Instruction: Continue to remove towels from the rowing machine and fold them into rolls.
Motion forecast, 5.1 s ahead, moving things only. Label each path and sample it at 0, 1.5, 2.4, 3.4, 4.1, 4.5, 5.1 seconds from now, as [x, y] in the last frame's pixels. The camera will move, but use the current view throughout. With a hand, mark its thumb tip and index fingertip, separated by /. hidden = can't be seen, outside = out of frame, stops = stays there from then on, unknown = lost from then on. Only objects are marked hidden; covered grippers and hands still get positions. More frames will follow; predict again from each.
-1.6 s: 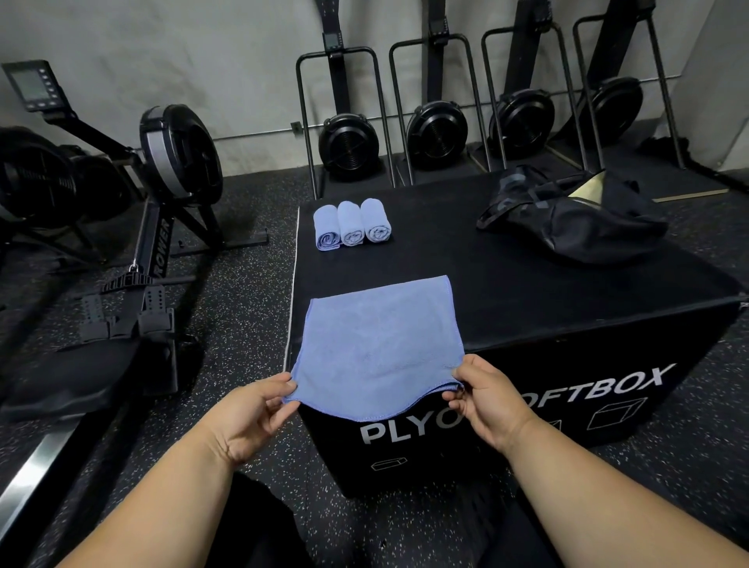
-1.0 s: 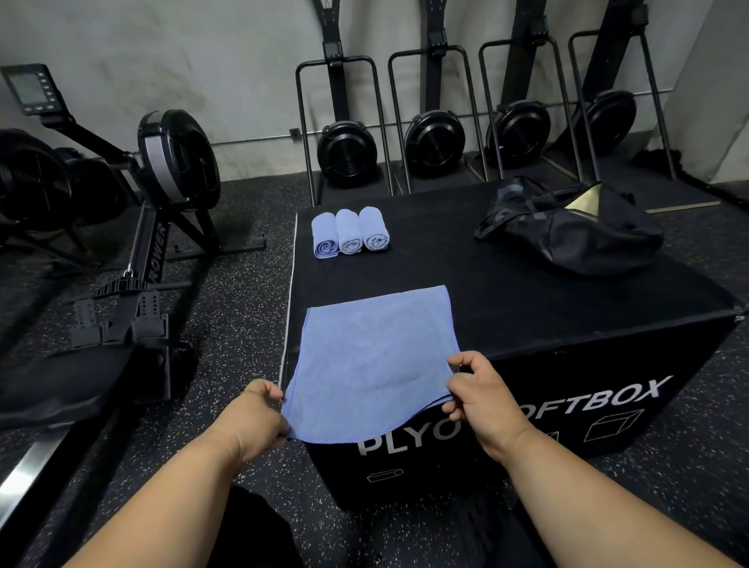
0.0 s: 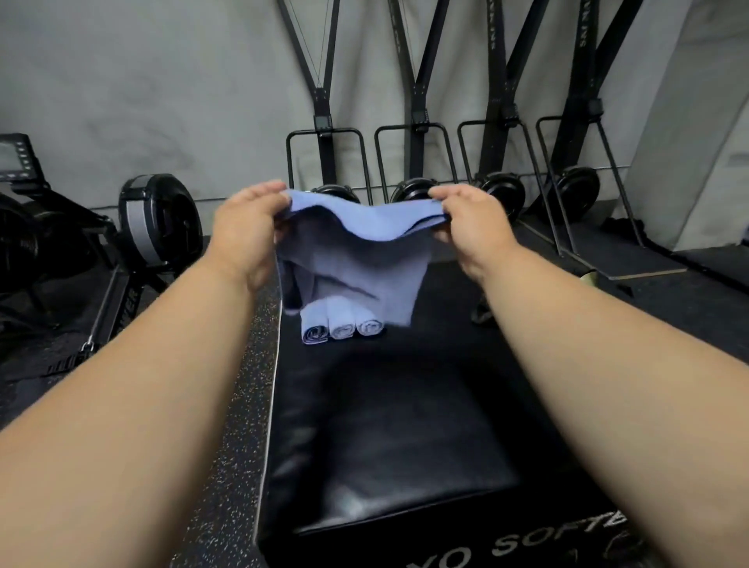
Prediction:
blue towel with printed logo: [355, 252] [379, 442] [381, 442] [424, 414] [436, 440] [464, 441] [475, 440]
left hand: [287, 202]/[286, 186] [289, 513]/[293, 520] [294, 500]/[277, 483] [457, 496]/[456, 482] [416, 484]/[424, 463] [371, 480]/[379, 428] [376, 400]/[382, 397]
right hand: [448, 211]/[429, 198] [487, 490]/[477, 497] [478, 506]/[479, 505] [464, 488]/[481, 487] [497, 484]/[507, 477] [554, 469]/[560, 458] [569, 459]/[575, 447]

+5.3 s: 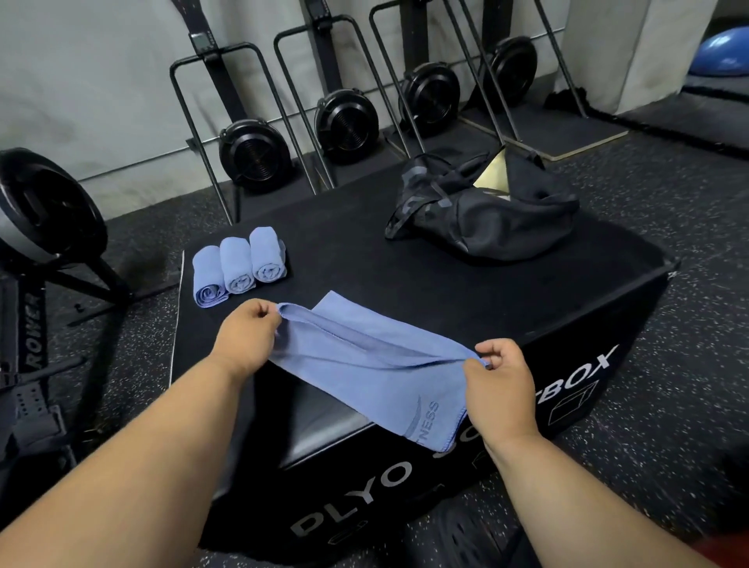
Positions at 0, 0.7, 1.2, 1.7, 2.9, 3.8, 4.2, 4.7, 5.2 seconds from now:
blue towel with printed logo: [372, 365] [387, 361] [393, 360] [392, 357] [289, 388] [285, 396] [280, 373] [259, 390] [260, 396]
left hand: [276, 316]/[282, 321] [328, 298]/[318, 309] [325, 288]/[321, 305] [326, 291]/[320, 306] [217, 416]/[218, 402] [234, 352]/[243, 343] [250, 335]/[247, 310] [249, 475]/[256, 440] [240, 492]/[237, 493]
right hand: [473, 360]/[475, 348] [484, 357]/[481, 347] [495, 351]/[495, 338] [492, 351]/[492, 338] [332, 474]/[317, 473] [270, 502]/[247, 496] [237, 474]/[218, 470] [286, 492]/[281, 459] [319, 472]/[306, 467]

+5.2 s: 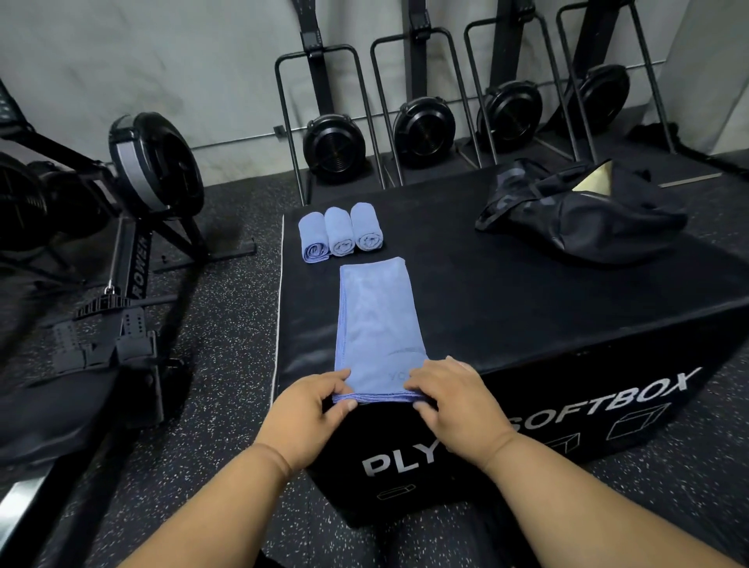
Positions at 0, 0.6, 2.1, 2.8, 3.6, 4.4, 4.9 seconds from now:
blue towel with printed logo: [378, 330] [378, 327] [370, 334] [367, 334] [366, 336] [362, 342] [361, 342]
left hand: [351, 405]/[352, 404] [346, 378]/[345, 396] [362, 384]/[351, 402] [358, 395]/[359, 392] [358, 391]/[342, 391] [344, 371]/[335, 399] [362, 408]/[354, 384]
right hand: [420, 404]/[411, 396] [408, 373]/[412, 383] [388, 402]/[390, 389] [389, 385]/[393, 377] [395, 379]/[400, 384] [394, 364]/[408, 390] [390, 363]/[405, 379]

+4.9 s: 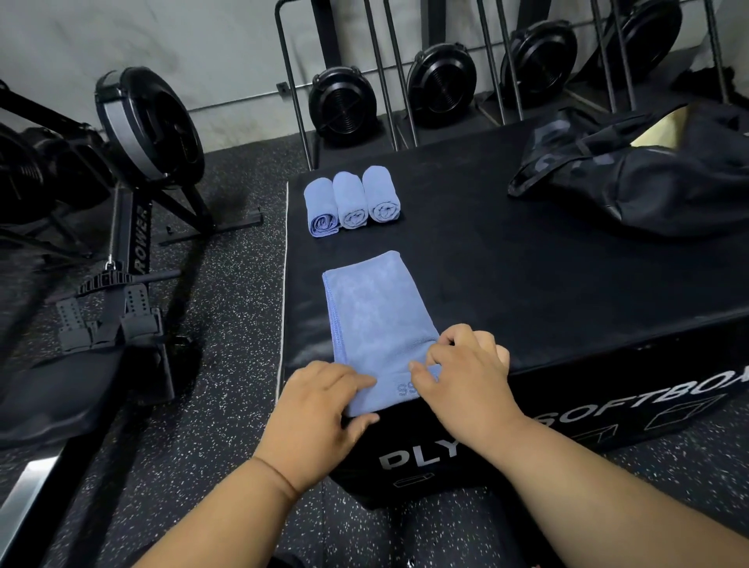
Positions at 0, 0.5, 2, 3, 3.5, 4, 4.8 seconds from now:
blue towel with printed logo: [378, 334] [378, 337] [375, 339] [370, 362] [371, 366] [366, 365] [373, 372]
left hand: [380, 413]/[370, 383] [365, 378]/[367, 397] [356, 390]/[357, 370] [354, 370]/[333, 397] [357, 380]/[343, 367] [343, 351]/[329, 341] [340, 373]/[330, 343]
right hand: [413, 359]/[430, 377] [419, 379]/[420, 366] [414, 342]/[431, 362] [404, 362]/[402, 334] [407, 341]/[434, 378] [398, 353]/[399, 335] [413, 369]/[398, 335]

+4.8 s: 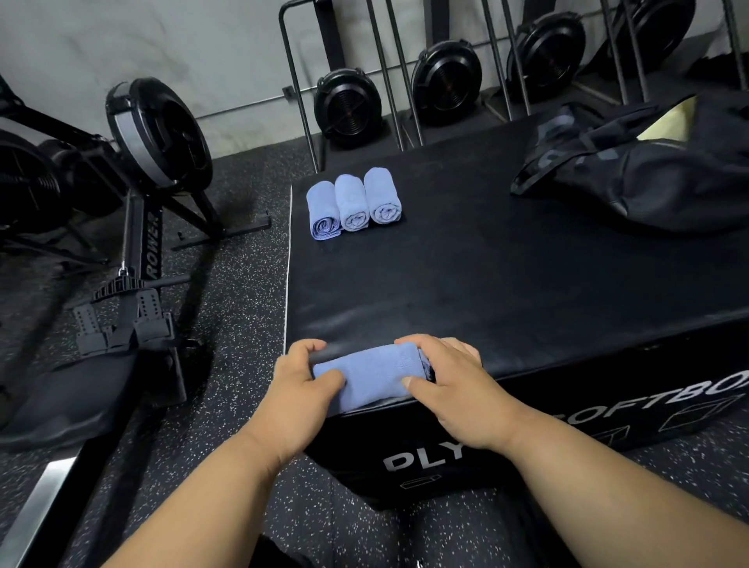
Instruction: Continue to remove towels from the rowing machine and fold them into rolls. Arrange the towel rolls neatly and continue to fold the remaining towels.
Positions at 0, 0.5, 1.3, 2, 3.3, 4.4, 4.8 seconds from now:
blue towel with printed logo: [371, 375] [393, 362] [407, 313] [394, 318] [414, 184] [403, 187] [400, 188]
left hand: [338, 377]/[330, 347] [360, 364]/[354, 357] [366, 292]/[354, 276] [386, 286]/[396, 285] [351, 284]/[338, 269] [352, 285]/[341, 276] [349, 294]/[339, 284]
right hand: [411, 372]/[397, 338] [436, 372]/[422, 344] [427, 355]/[440, 335] [417, 356]/[435, 349] [426, 194]/[435, 189] [416, 194]/[433, 189] [400, 266]/[413, 248]

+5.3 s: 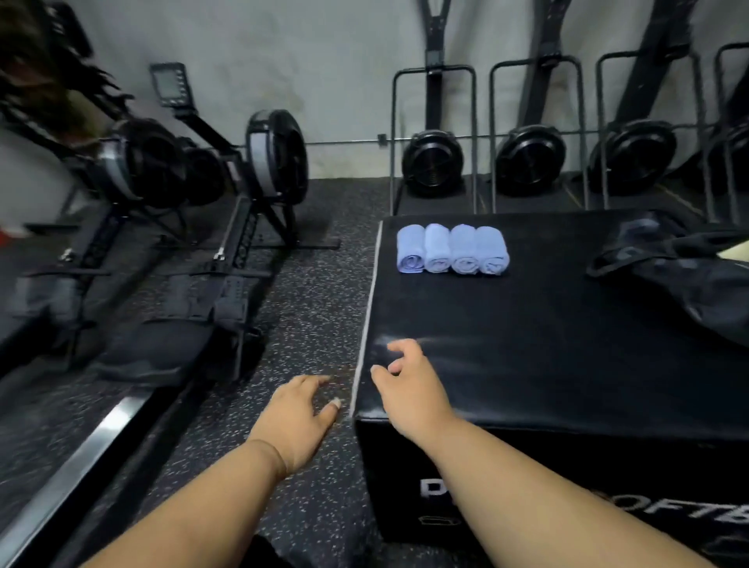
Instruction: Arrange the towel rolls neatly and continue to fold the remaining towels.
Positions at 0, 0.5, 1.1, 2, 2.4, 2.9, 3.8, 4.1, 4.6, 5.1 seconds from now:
blue towel: hidden hidden hidden outside outside outside [137, 433] [391, 346] [538, 305] [483, 284]
left hand: [337, 401]/[328, 377] outside outside outside outside outside [85, 455]/[112, 480] [328, 345]/[348, 375] [492, 310]/[496, 316] [438, 215]/[423, 213]
right hand: [373, 366]/[385, 348] outside outside outside outside outside [159, 383]/[157, 393] [397, 307]/[396, 327] [561, 250]/[551, 274] [525, 243]/[513, 248]

